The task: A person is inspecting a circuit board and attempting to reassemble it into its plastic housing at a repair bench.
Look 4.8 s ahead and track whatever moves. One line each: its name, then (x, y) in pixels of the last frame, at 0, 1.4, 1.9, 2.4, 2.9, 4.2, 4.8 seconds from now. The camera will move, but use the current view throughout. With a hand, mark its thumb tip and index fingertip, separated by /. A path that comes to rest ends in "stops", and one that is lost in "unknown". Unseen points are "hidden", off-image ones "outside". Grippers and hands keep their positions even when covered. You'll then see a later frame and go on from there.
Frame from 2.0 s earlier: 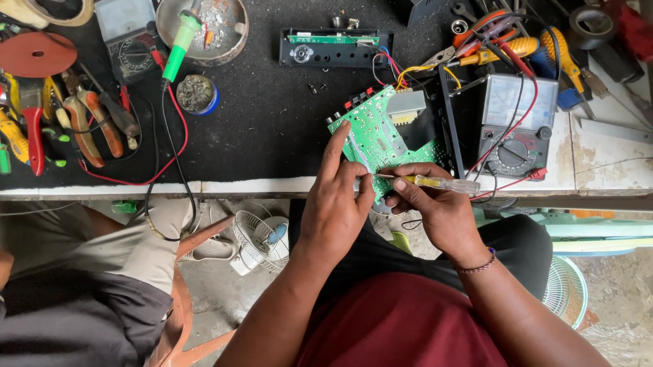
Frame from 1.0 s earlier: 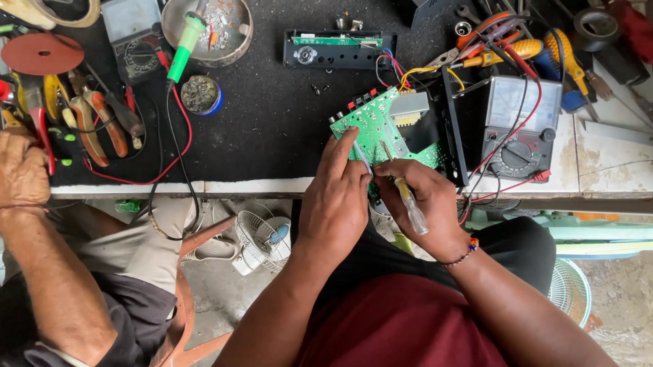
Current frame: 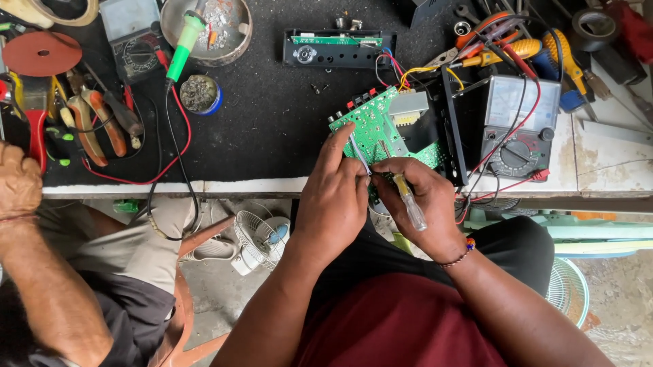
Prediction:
green circuit board: (380, 140) (380, 138) (371, 140) (374, 143) (408, 135) (405, 131) (406, 128)
clear and yellow handled screwdriver: (404, 190) (407, 195) (405, 189) (407, 199) (430, 179) (427, 177) (417, 159)
left hand: (366, 180)/(359, 177) (356, 171)/(356, 171) (357, 173)/(338, 149) (354, 175)/(338, 151) (373, 146)/(373, 118) (383, 154)/(374, 121) (384, 155)/(375, 122)
right hand: (377, 178)/(379, 162) (377, 183)/(379, 170) (383, 172)/(384, 172) (377, 179)/(377, 176) (396, 161)/(403, 160) (396, 161)/(401, 157) (388, 142)/(399, 134)

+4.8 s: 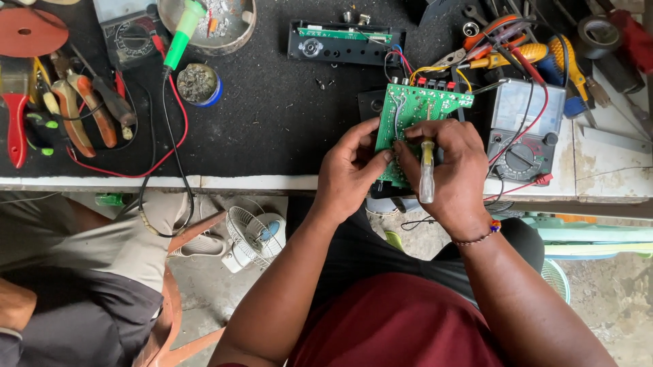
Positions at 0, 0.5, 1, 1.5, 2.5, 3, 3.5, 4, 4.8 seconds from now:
green circuit board: (416, 128) (414, 130) (410, 129) (411, 131) (410, 127) (398, 120) stops
clear and yellow handled screwdriver: (428, 160) (430, 157) (428, 159) (434, 163) (432, 166) (426, 162) (422, 165) (421, 166) (435, 206)
left hand: (391, 155)/(383, 120) (376, 165)/(378, 123) (375, 170)/(377, 125) (373, 170)/(378, 126) (374, 173)/(372, 128) (371, 168)/(363, 129) stops
right hand: (398, 142)/(411, 134) (399, 142)/(415, 134) (395, 146)/(411, 135) (402, 151)/(421, 143) (400, 152)/(415, 142) (395, 148)/(410, 138) (392, 150)/(407, 140) (390, 151)/(407, 141) (407, 191)/(404, 185)

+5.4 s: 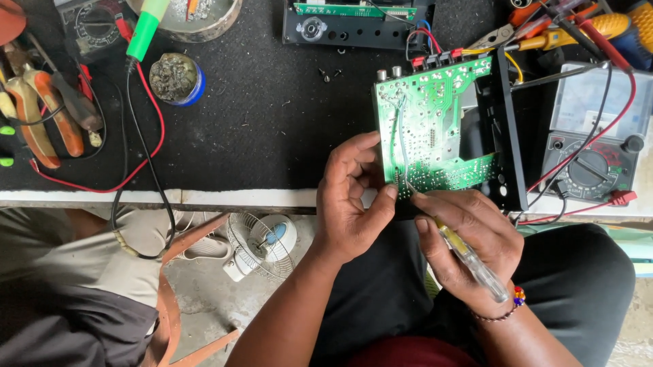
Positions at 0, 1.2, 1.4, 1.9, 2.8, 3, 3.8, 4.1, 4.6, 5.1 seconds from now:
clear and yellow handled screwdriver: (456, 243) (453, 237) (465, 230) (469, 229) (471, 229) (470, 231) (463, 237) stops
right hand: (420, 216)/(418, 203) (415, 214)/(422, 208) (419, 209)/(427, 204) (420, 205)/(429, 205) (420, 202)/(435, 202) (420, 203)/(434, 203) (418, 206)/(428, 207) (420, 208)/(429, 206) (424, 211)/(431, 208) (424, 212)/(432, 210)

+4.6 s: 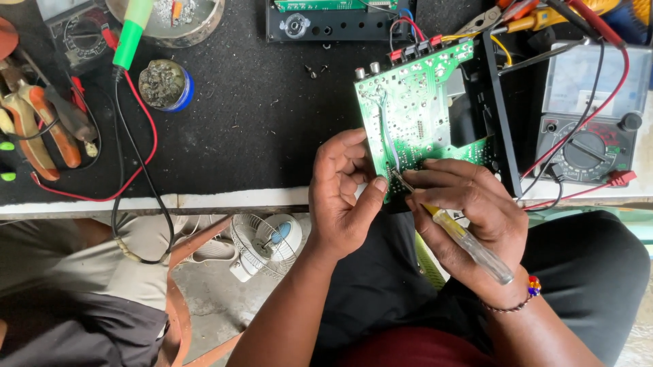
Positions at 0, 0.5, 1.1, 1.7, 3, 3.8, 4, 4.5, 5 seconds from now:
green circuit board: (413, 120) (413, 120) (414, 119) (404, 107) (413, 172) (435, 238) (448, 250) (485, 255) (494, 256)
clear and yellow handled screwdriver: (452, 227) (452, 228) (453, 224) (562, 235) (546, 194) (572, 282) (550, 320) (549, 338) (553, 335)
left hand: (381, 181)/(364, 135) (381, 181)/(364, 136) (380, 175)/(364, 133) (359, 142)/(351, 102) (381, 107)/(379, 67) (400, 230)/(392, 193) (418, 246)/(408, 205) (448, 248)/(434, 207) (458, 247)/(446, 211)
right hand: (412, 204)/(418, 200) (411, 204)/(419, 202) (412, 201)/(418, 199) (491, 191)/(492, 181) (474, 175)/(495, 163) (481, 239)/(523, 228) (472, 271)/(498, 273) (510, 297)/(497, 288) (511, 293)/(504, 290)

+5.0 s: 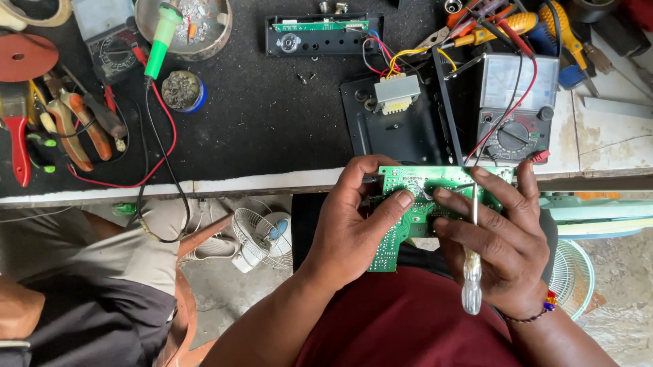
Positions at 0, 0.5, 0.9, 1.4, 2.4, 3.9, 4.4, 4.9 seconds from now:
clear and yellow handled screwdriver: (472, 255) (503, 262) (496, 250) (479, 251) (464, 251) (467, 255) (466, 256) (483, 256)
right hand: (446, 230)/(441, 228) (468, 245)/(474, 207) (462, 227)/(472, 220) (440, 229)/(447, 219) (442, 239)/(429, 225) (447, 247)/(429, 232) (442, 243)/(424, 237) (457, 246)/(443, 239)

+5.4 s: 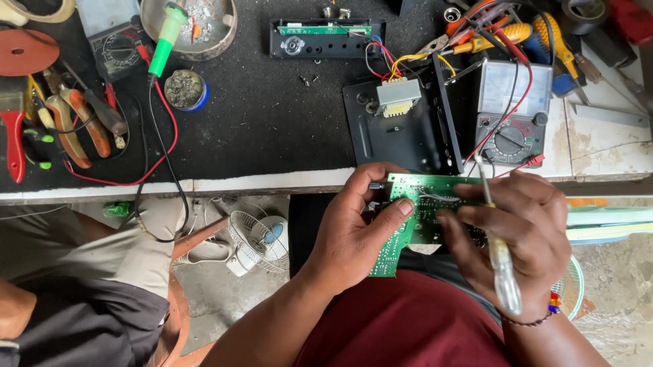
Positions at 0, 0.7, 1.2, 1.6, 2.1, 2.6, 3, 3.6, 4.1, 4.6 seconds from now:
clear and yellow handled screwdriver: (497, 243) (488, 250) (474, 251) (469, 250) (464, 251) (460, 252) (468, 250) (467, 251) (466, 250) (474, 253)
right hand: (440, 215)/(467, 215) (456, 235)/(458, 212) (446, 240)/(448, 224) (441, 240)/(444, 221) (437, 236)/(438, 221) (435, 240)/(433, 225) (441, 240)/(444, 224) (441, 239)/(441, 223) (440, 240)/(440, 225) (450, 242)/(448, 231)

